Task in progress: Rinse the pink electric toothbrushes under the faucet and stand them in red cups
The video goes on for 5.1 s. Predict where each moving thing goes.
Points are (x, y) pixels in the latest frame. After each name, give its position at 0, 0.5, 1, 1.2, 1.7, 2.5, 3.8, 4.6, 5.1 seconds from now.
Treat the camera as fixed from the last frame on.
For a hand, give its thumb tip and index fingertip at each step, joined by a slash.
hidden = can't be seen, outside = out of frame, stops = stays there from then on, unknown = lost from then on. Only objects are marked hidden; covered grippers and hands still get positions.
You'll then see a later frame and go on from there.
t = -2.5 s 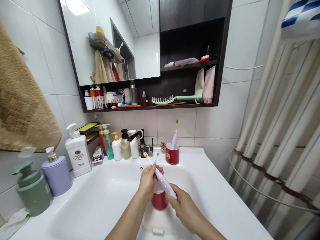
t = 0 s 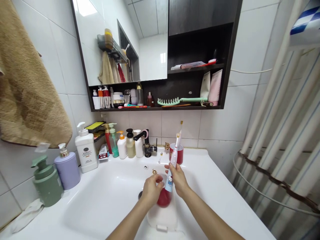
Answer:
pink and blue electric toothbrush with cartoon print: (171, 171) (167, 169) (163, 175) (162, 176) (192, 162) (200, 146) (198, 147) stops
pink and blue electric toothbrush: (178, 141) (178, 141) (178, 141) (178, 141) (178, 141) (181, 140) (184, 202) (172, 196) (172, 196)
red cup with gold ornament: (164, 196) (164, 195) (165, 197) (165, 198) (191, 180) (198, 158) stops
red cup with gold ornament and lettering: (178, 155) (178, 155) (178, 155) (178, 155) (178, 155) (181, 154) (167, 194) stops
white toothbrush head with yellow bristles: (177, 139) (173, 137) (162, 151) (160, 153) (194, 135) (201, 127) stops
white toothbrush head with yellow bristles: (181, 125) (181, 125) (181, 125) (181, 125) (181, 125) (183, 125) hidden (155, 161) (154, 162)
left hand: (162, 183)/(164, 182) (159, 195)/(165, 196) (162, 199)/(167, 197) (163, 198)/(168, 197) (190, 182)/(193, 182) (186, 153)/(185, 148) (171, 172)/(173, 173) (162, 167)/(161, 172) (160, 168)/(159, 171)
right hand: (169, 162)/(169, 163) (165, 161)/(165, 161) (160, 172)/(159, 176) (159, 176)/(158, 177) (188, 160)/(186, 162) (201, 145)/(200, 143) (173, 184)/(175, 191) (169, 195)/(168, 202) (170, 196)/(169, 203)

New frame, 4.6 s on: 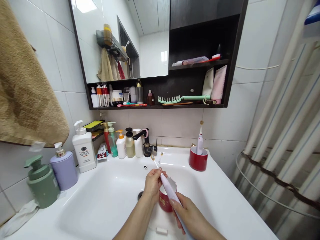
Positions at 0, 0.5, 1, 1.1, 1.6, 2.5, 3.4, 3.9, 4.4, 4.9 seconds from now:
pink and blue electric toothbrush: (173, 199) (172, 198) (172, 197) (172, 199) (172, 200) (173, 198) (172, 196) (159, 183) (170, 200) (173, 200)
white toothbrush head with yellow bristles: (155, 161) (154, 163) (152, 162) (153, 162) (152, 162) (151, 160) (165, 157) stops
white toothbrush head with yellow bristles: (161, 157) (161, 157) (161, 157) (161, 157) (161, 157) (161, 157) (158, 155) (156, 153) (154, 158) (152, 163)
left hand: (162, 168)/(161, 173) (160, 169)/(159, 172) (159, 168)/(158, 170) (159, 168)/(158, 170) (158, 168)/(157, 170) (157, 164)/(157, 167) (165, 157)/(165, 157) (161, 163)/(161, 164) unknown
right hand: (169, 198)/(169, 205) (171, 199)/(170, 206) (171, 199)/(170, 205) (171, 198)/(169, 206) (171, 199)/(169, 207) (171, 195)/(172, 207) (173, 201)/(169, 200) (162, 218)/(160, 205) (174, 209)/(171, 206) (173, 199)/(170, 206)

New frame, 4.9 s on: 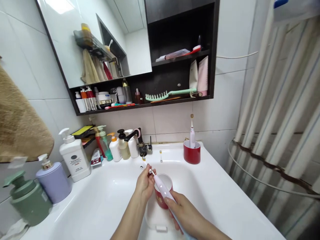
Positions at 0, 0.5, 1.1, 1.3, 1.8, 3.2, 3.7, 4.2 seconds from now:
white toothbrush head with yellow bristles: (146, 163) (148, 161) (149, 161) (150, 161) (150, 161) (150, 160) (149, 158) (158, 151)
left hand: (150, 166)/(149, 167) (154, 167)/(155, 168) (156, 167)/(158, 171) (157, 167)/(159, 171) (158, 167)/(160, 172) (158, 166)/(159, 171) (157, 165)/(159, 169) (158, 166)/(160, 169)
right hand: (166, 197)/(164, 205) (164, 193)/(165, 205) (165, 192)/(166, 205) (165, 192)/(167, 204) (166, 189)/(166, 204) (165, 192)/(166, 205) (164, 193)/(166, 201) (169, 181)/(167, 189)

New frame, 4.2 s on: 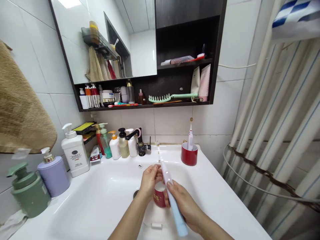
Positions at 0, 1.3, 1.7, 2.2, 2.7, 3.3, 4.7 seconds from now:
pink and blue electric toothbrush with cartoon print: (190, 143) (190, 143) (190, 143) (190, 143) (190, 143) (190, 143) (162, 180)
pink and blue electric toothbrush: (171, 195) (169, 141) (173, 139) stops
red cup with gold ornament: (189, 155) (189, 155) (189, 155) (189, 155) (189, 155) (189, 155) (164, 189)
red cup with gold ornament and lettering: (161, 194) (173, 154) (175, 150) (173, 152) stops
white toothbrush head with yellow bristles: (191, 123) (191, 123) (191, 123) (191, 123) (191, 123) (191, 122) (135, 151)
white toothbrush head with yellow bristles: (159, 151) (166, 123) (173, 122) stops
left hand: (158, 165)/(160, 168) (173, 156)/(173, 155) (174, 151)/(176, 150) (176, 146)/(161, 130) (156, 138)/(169, 159) (151, 172)/(160, 190) (150, 162)/(150, 162)
right hand: (169, 179)/(166, 187) (178, 155)/(178, 151) (178, 154)/(179, 149) (178, 146)/(187, 130) (189, 141)/(185, 162) (189, 153)/(191, 153) (182, 180)/(175, 178)

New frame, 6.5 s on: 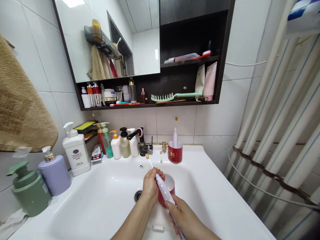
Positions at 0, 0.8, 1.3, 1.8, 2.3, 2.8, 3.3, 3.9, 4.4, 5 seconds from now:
white toothbrush head with yellow bristles: (150, 161) (150, 161) (155, 157) (158, 155) stops
white toothbrush head with yellow bristles: (161, 157) (161, 157) (161, 157) (161, 157) (163, 154) (153, 155) (150, 160) (153, 159) stops
left hand: (157, 167)/(158, 172) (157, 167)/(158, 171) (150, 160)/(152, 162) (156, 159)/(157, 162) (163, 158)/(161, 156) (156, 161)/(157, 165) (155, 164)/(155, 167) (160, 165)/(160, 167) (161, 164)/(160, 167) (163, 165)/(162, 168)
right hand: (165, 197)/(165, 207) (166, 198)/(165, 207) (166, 204)/(164, 199) (166, 201)/(164, 195) (167, 201)/(164, 191) (168, 201)/(164, 195) (166, 198)/(164, 203) (168, 197)/(166, 202) (169, 197)/(166, 200) (169, 196)/(166, 199)

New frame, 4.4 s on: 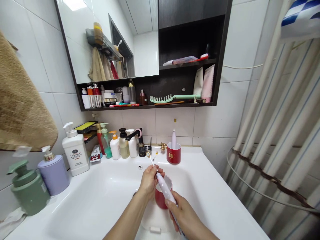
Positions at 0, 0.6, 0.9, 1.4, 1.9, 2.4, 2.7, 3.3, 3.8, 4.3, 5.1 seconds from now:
pink and blue electric toothbrush with cartoon print: (169, 197) (169, 196) (169, 196) (169, 196) (169, 196) (169, 196) (169, 196) (169, 199) (169, 198) (179, 184) (164, 175)
white toothbrush head with yellow bristles: (150, 159) (152, 159) (152, 160) (152, 160) (152, 160) (152, 160) (152, 160) (152, 160) (152, 160) (172, 137) (163, 150)
left hand: (158, 165)/(158, 168) (160, 166)/(160, 169) (161, 167)/(160, 170) (161, 168)/(161, 170) (160, 168)/(160, 171) (160, 168)/(161, 171) (161, 168)/(161, 171) (160, 168)/(160, 171) (160, 167)/(161, 172) (161, 166)/(164, 171) (161, 196)/(166, 196)
right hand: (166, 198)/(163, 201) (166, 197)/(163, 200) (165, 196)/(162, 201) (165, 197)/(163, 200) (165, 197)/(162, 199) (165, 197)/(163, 199) (165, 197)/(162, 197) (165, 197)/(163, 201) (165, 194)/(163, 202) (174, 175)/(172, 180) (162, 173)/(162, 179)

